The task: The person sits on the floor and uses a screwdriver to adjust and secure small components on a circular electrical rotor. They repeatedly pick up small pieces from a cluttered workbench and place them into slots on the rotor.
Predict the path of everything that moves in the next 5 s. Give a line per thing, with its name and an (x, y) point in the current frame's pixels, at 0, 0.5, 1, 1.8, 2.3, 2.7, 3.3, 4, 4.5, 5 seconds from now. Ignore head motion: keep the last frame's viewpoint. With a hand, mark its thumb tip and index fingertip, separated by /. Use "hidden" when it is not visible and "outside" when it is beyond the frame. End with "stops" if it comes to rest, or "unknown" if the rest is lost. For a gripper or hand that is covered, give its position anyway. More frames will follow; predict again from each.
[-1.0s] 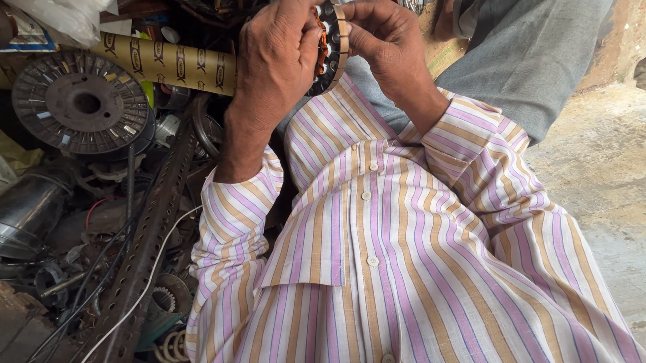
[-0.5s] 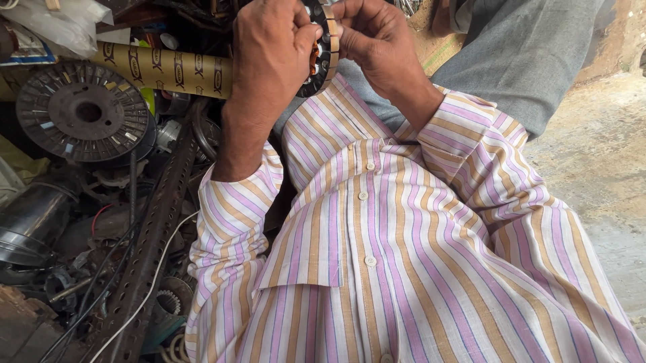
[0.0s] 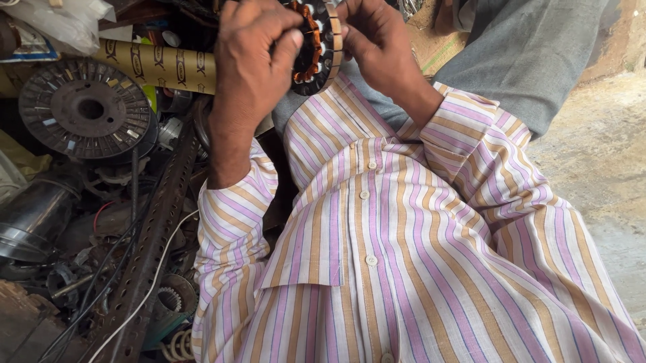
round black motor rotor with copper coils and metal shaft: (314, 44) (314, 41) (303, 39) (305, 39) (307, 39) (312, 39) (312, 38) (310, 40) (311, 40) (289, 54)
left hand: (291, 29)/(291, 25) (299, 26)/(299, 28) (307, 68)/(299, 71) (319, 55)/(314, 53) (293, 40)/(287, 42) (305, 40)/(299, 42) (309, 41)/(303, 42) (324, 43)/(312, 36) (318, 60)/(303, 12) (333, 101)/(267, 2)
right hand: (336, 28)/(335, 24) (341, 29)/(342, 17) (343, 46)/(335, 22) (331, 52)/(340, 48) (355, 29)/(359, 27) (348, 37)/(351, 35) (345, 40)/(349, 36) (340, 46)/(338, 45) (352, 31)/(353, 34) (367, 8)/outside

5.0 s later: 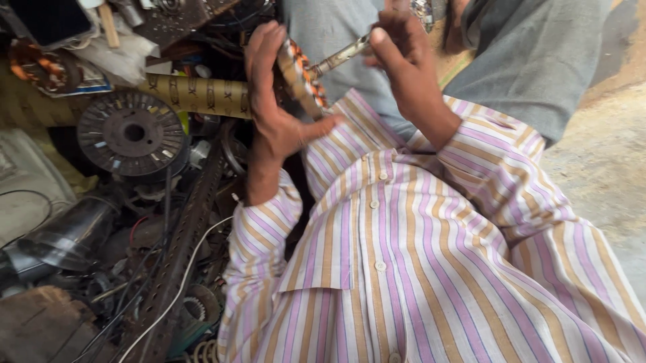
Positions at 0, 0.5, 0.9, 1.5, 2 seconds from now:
round black motor rotor with copper coils and metal shaft: (304, 79) (351, 106) (341, 104) (344, 102) (342, 109)
left hand: (345, 118)/(284, 35) (366, 129)/(347, 108) (340, 95)/(334, 92) (339, 80)/(332, 86) (356, 132)/(325, 104)
right hand: (373, 35)/(371, 22) (364, 60)/(356, 74) (327, 52)/(326, 70) (349, 88)/(351, 90) (348, 91)/(352, 93)

